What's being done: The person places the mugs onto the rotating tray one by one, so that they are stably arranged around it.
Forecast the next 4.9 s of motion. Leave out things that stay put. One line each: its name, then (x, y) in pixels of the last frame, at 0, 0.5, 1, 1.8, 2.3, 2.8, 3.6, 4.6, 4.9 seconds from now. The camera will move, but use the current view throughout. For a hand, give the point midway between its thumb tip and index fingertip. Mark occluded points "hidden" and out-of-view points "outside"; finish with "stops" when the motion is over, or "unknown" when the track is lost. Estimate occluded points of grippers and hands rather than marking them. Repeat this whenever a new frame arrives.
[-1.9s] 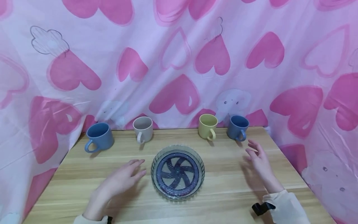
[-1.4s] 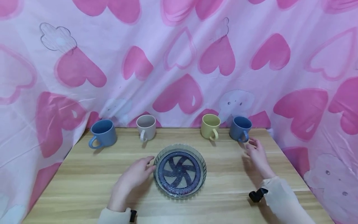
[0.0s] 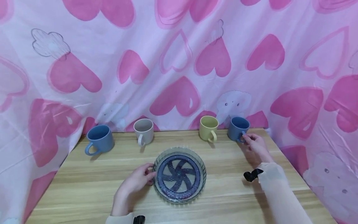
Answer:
small blue mug: (238, 129) (240, 131) (246, 127) (232, 126) (205, 131) (181, 143) (176, 150) (180, 151) (181, 151)
right hand: (246, 137) (246, 137) (253, 136) (243, 137) (219, 142) (197, 150) (193, 152) (196, 146) (196, 145)

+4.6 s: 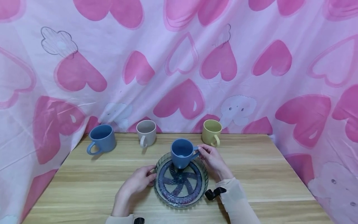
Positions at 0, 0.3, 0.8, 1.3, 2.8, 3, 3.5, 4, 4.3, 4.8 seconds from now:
yellow mug: (211, 132) (211, 132) (211, 132) (211, 132) (213, 133) (213, 133) (212, 133) (217, 132) (221, 133) (216, 140)
right hand: (198, 149) (198, 148) (210, 141) (225, 138) (216, 144) (216, 144) (218, 143) (226, 142) (231, 145) (233, 155)

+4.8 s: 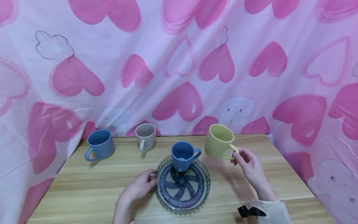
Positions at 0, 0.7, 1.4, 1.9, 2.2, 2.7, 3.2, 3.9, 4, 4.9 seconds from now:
yellow mug: (219, 141) (210, 156) (206, 162) (201, 165) stops
right hand: (235, 155) (227, 170) (218, 182) (213, 186) (211, 186) (211, 183) (211, 183) (214, 164) (212, 164) (208, 173)

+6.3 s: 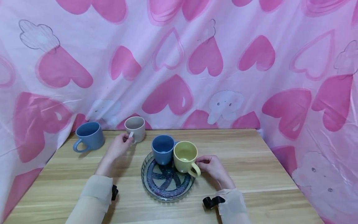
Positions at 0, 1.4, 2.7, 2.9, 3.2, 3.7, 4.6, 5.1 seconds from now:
light gray mug: (135, 129) (136, 127) (137, 151) (147, 160) (160, 169) (178, 176) (178, 177) (181, 177)
left hand: (131, 139) (124, 126) (116, 159) (125, 167) (139, 174) (158, 183) (162, 194) (169, 197)

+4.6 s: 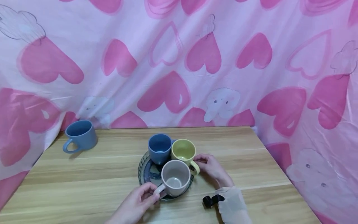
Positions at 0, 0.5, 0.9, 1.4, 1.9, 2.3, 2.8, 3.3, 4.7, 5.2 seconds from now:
left hand: (161, 196) (168, 199) (168, 198) (157, 193) (130, 179) (100, 168) (67, 155) (68, 147) (65, 142) (63, 143)

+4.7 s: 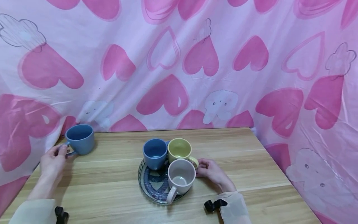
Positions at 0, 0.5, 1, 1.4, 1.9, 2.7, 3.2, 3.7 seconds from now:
large blue mug: (81, 139) (80, 140) (102, 147) (118, 156) (127, 166) (151, 175) (155, 178) (155, 178)
left hand: (65, 146) (63, 148) (83, 155) (97, 162) (106, 171) (132, 175) (139, 175) (143, 170)

